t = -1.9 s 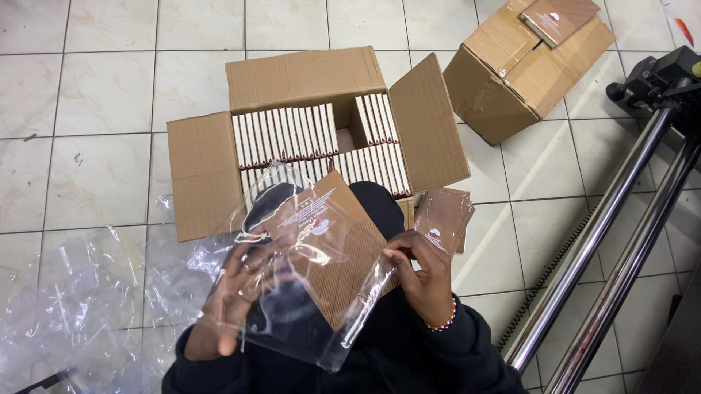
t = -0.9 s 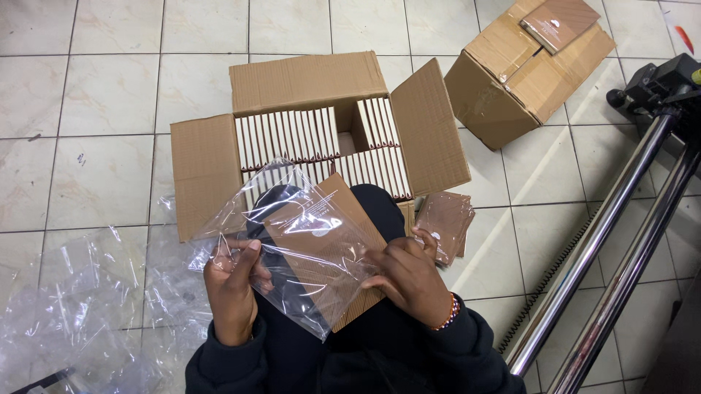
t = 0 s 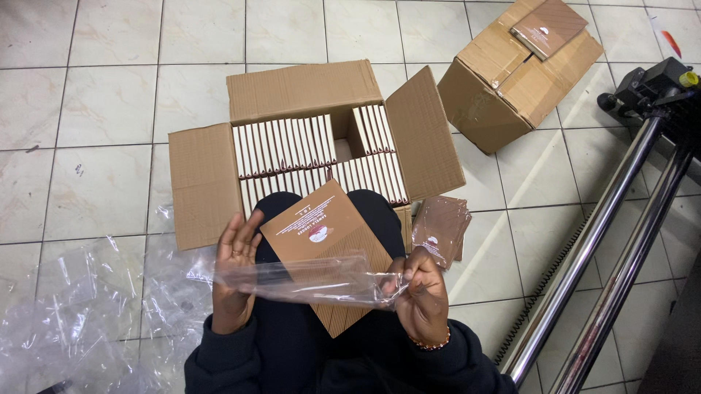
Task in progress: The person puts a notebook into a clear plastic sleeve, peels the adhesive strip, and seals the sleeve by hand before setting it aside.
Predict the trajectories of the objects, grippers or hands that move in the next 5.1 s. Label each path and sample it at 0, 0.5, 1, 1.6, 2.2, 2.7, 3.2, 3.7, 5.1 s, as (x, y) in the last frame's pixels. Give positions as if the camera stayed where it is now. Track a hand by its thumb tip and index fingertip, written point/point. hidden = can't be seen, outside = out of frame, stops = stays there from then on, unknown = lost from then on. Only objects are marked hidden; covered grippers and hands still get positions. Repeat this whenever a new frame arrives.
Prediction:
brown notebook: (332, 256) (332, 256) (332, 256) (332, 256) (333, 257) (399, 252) (411, 303) (387, 274) (353, 272)
clear plastic sleeve: (301, 279) (316, 292) (291, 257) (298, 231) (287, 228) (275, 220) (288, 226) (277, 230) (280, 191)
left hand: (243, 280)/(239, 216) (259, 269)/(252, 273) (236, 257)/(229, 262) (352, 278)/(362, 249) (303, 267)/(302, 259) (285, 271)/(296, 239) (306, 286)/(318, 252) (317, 299)/(326, 275) (268, 270)/(275, 271)
right hand: (414, 276)/(410, 278) (403, 296)/(373, 302) (400, 270)/(401, 276) (346, 276)/(364, 235) (369, 271)/(392, 236) (445, 256)/(438, 238) (449, 274)/(443, 258) (428, 263)/(424, 249) (399, 286)/(399, 273)

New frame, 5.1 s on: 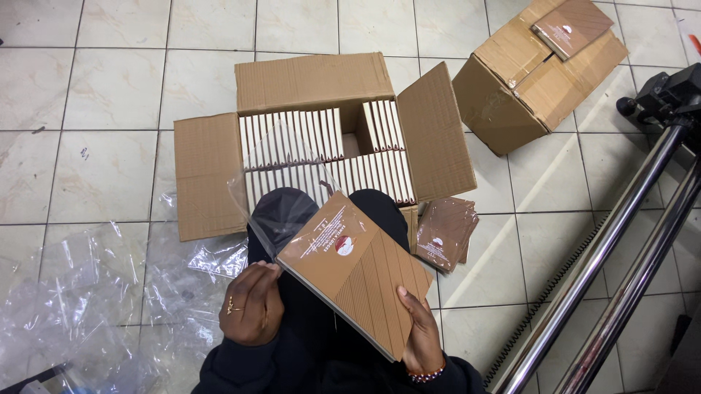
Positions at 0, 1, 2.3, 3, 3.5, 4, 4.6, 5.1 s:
brown notebook: (356, 274) (349, 261) (336, 268) (332, 271) (329, 264) (320, 248) (309, 241) (321, 239)
clear plastic sleeve: (285, 188) (300, 172) (285, 174) (275, 182) (282, 192) (308, 229) (297, 225) (318, 235)
left hand: (269, 269)/(276, 271) (280, 258)/(287, 257) (291, 257)/(289, 254) (307, 241)/(303, 238) (330, 273)/(331, 260) (346, 291)/(350, 277) (350, 288)/(351, 264) (380, 301)/(373, 287)
right hand: (402, 290)/(403, 276) (377, 309)/(393, 270) (364, 315)/(371, 281) (357, 319)/(359, 289) (350, 317)/(355, 291) (357, 308)/(362, 317) (353, 294)/(353, 271) (360, 308)/(365, 263)

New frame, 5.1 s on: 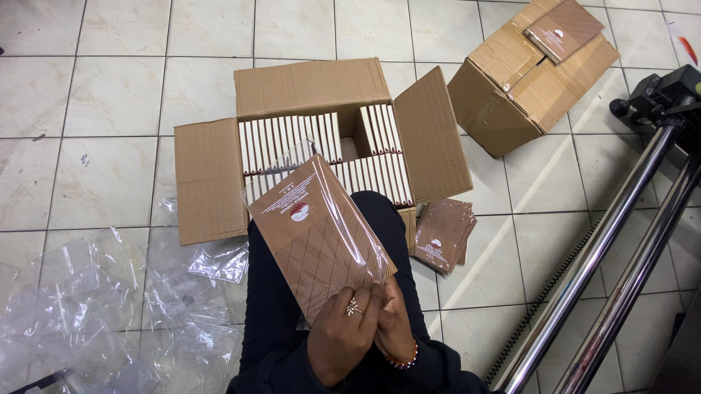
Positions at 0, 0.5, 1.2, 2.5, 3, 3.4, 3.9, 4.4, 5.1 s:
brown notebook: (322, 239) (342, 240) (383, 223) (342, 232) (341, 231) (341, 235) (347, 237) (352, 230) (354, 232)
clear plastic sleeve: (320, 234) (342, 240) (380, 221) (342, 242) (341, 240) (341, 245) (347, 240) (352, 230) (354, 232)
left hand: (382, 298)/(375, 284) (386, 304)/(389, 293) (364, 313)/(373, 319) (348, 319)/(362, 331) (299, 309)/(308, 302) (288, 317)/(300, 310) (293, 303)/(301, 301) (307, 281)/(305, 285) (341, 296)/(357, 282)
right hand: (361, 306)/(366, 262) (372, 286)/(364, 270) (397, 299)/(397, 268) (349, 291)/(353, 268) (367, 327)/(366, 300) (402, 305)/(385, 302) (399, 302)/(393, 304) (398, 278)/(400, 292) (409, 264)/(410, 294)

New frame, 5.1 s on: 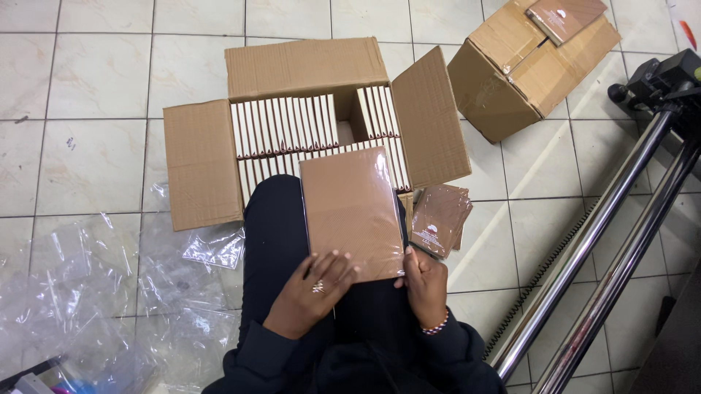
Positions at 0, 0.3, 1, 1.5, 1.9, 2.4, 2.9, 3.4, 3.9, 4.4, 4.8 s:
brown notebook: (353, 217) (355, 242) (371, 226) (368, 224) (369, 224) (373, 223) (467, 206) (482, 218) (440, 219) stops
clear plastic sleeve: (353, 217) (355, 242) (371, 224) (368, 222) (369, 222) (373, 221) (467, 204) (482, 217) (440, 219) stops
left hand: (340, 281)/(357, 267) (315, 303)/(331, 290) (344, 265)/(340, 251) (352, 276)/(343, 251) (350, 270)/(344, 247) (335, 251)/(346, 248) (357, 247)/(358, 248) (354, 245)/(355, 243) (355, 248)/(355, 241) (183, 277)/(173, 270) (144, 328)/(118, 333)
right hand: (409, 249)/(410, 279) (436, 247)/(430, 270) (398, 243)/(409, 220) (367, 253)/(379, 214) (421, 241)/(413, 218) (433, 246)/(411, 231) (500, 240)/(495, 233) (501, 242)/(498, 239) (449, 244)/(472, 246) (459, 214)/(479, 208) (328, 273)/(329, 246)

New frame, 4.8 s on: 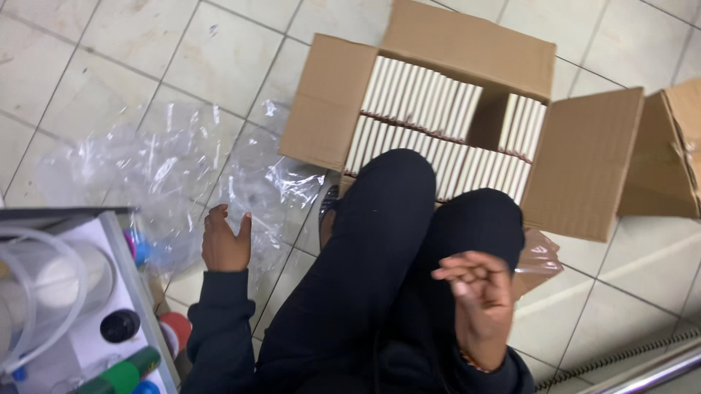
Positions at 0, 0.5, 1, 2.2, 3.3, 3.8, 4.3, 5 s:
clear plastic sleeve: hidden (252, 240) (248, 215) (369, 225) (399, 294) (416, 298) (421, 304) (411, 293)
left hand: (247, 216)/(226, 208) (257, 263)/(222, 301) (232, 244)/(221, 256) (279, 215)/(277, 191) (470, 289)/(468, 289) (480, 303)/(479, 302) (478, 312)/(481, 312) (489, 312)/(480, 312)
right hand: (456, 284)/(469, 258) (431, 255)/(428, 248) (426, 251)/(423, 245) (454, 277)/(460, 257) (489, 294)/(479, 290) (489, 313)/(496, 304) (515, 326)/(492, 332) (491, 311)/(520, 314)

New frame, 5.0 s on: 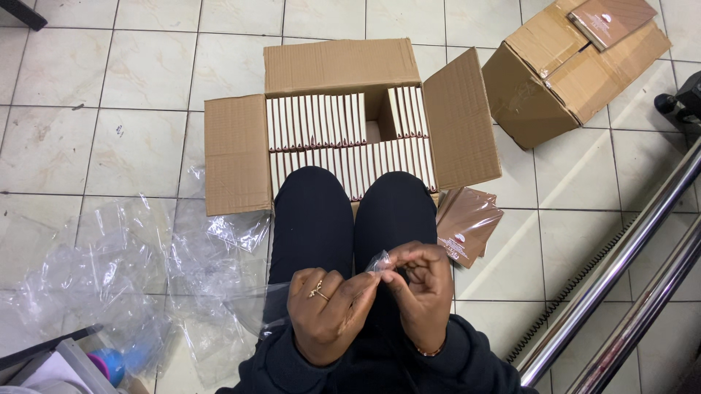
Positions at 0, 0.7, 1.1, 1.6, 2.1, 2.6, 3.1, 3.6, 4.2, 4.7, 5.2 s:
clear plastic sleeve: (323, 290) (331, 283) (337, 279) (347, 279) (347, 243) (332, 238) (330, 236) (342, 217) (333, 212) (325, 187) (315, 178)
left hand: (377, 271)/(368, 275) (376, 263)/(352, 273) (361, 259)/(343, 266) (360, 262)/(334, 247) (280, 254)/(290, 261) (261, 261)/(271, 264) (266, 265)/(275, 266) (252, 239)/(259, 242) (336, 260)/(340, 255) (331, 244)/(327, 235) (321, 233)/(319, 226)
right hand: (385, 270)/(406, 260) (405, 251)/(409, 255) (389, 292)/(409, 257) (416, 242)/(419, 243) (441, 213)/(433, 208) (457, 228)/(430, 214) (409, 225)/(410, 227) (458, 222)/(453, 221) (379, 262)/(368, 262) (406, 141)/(410, 128) (388, 135)/(399, 123)

